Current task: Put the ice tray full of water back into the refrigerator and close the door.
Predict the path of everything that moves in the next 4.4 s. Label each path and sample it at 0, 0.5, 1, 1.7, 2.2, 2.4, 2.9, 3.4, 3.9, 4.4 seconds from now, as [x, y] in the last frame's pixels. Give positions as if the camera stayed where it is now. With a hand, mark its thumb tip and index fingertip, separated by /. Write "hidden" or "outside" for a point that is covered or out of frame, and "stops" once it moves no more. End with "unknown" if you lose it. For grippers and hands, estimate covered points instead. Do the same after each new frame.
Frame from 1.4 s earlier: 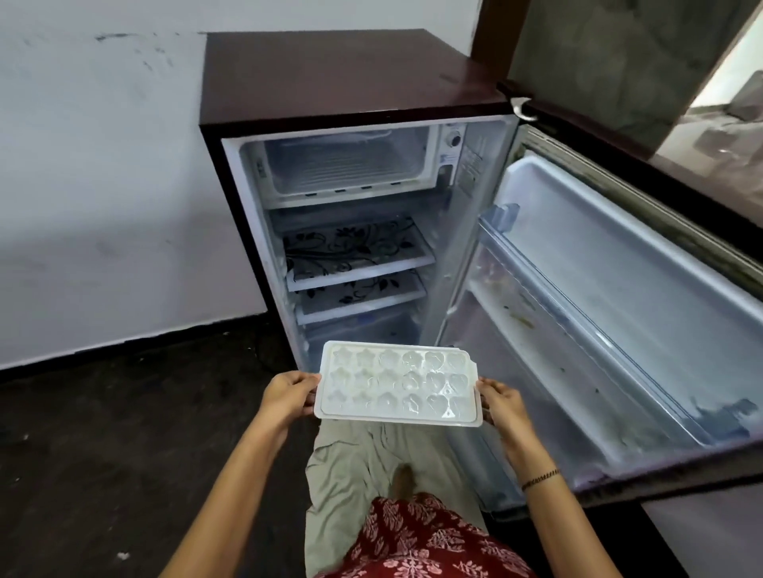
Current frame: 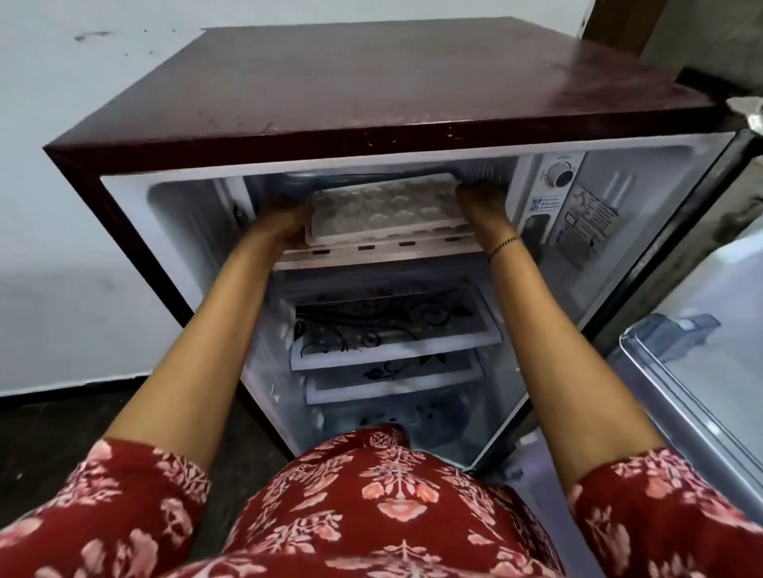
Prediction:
white ice cube tray: [385, 209] [378, 196] [381, 193] [389, 202] stops
left hand: [311, 208]/[314, 217] [313, 186]/[316, 196] [352, 205]/[333, 205] [390, 331]/[347, 302] outside outside unknown
right hand: [464, 191]/[459, 202] [448, 175]/[447, 187] [410, 197]/[411, 177] [437, 297]/[426, 264] outside unknown

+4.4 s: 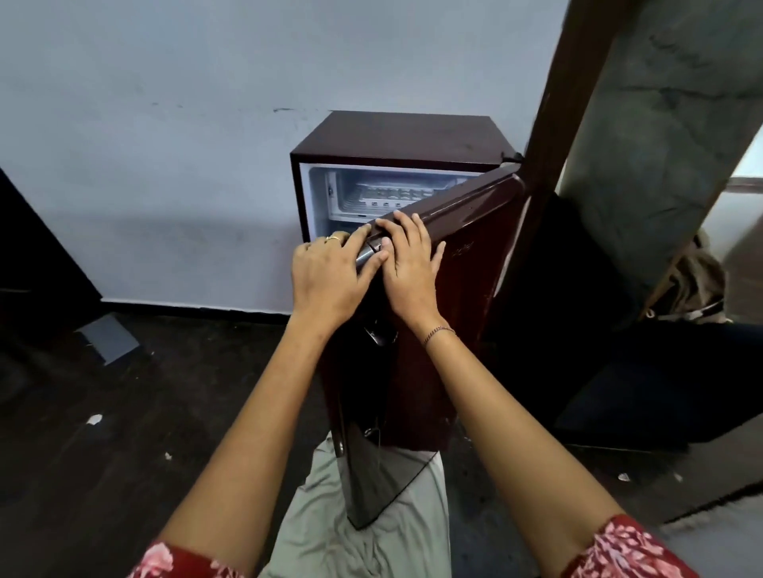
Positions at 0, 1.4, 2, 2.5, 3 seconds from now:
maroon refrigerator door: [417, 334] [394, 237] [386, 223] [378, 224] [375, 230]
left hand: [382, 251]/[364, 227] [309, 257]/[316, 273] [305, 228]/[315, 247] [304, 226]/[315, 244] [326, 261]/[295, 239]
right hand: [386, 239]/[376, 221] [301, 309]/[306, 303] [302, 278]/[313, 256] [303, 276]/[317, 256] [322, 294]/[329, 295]

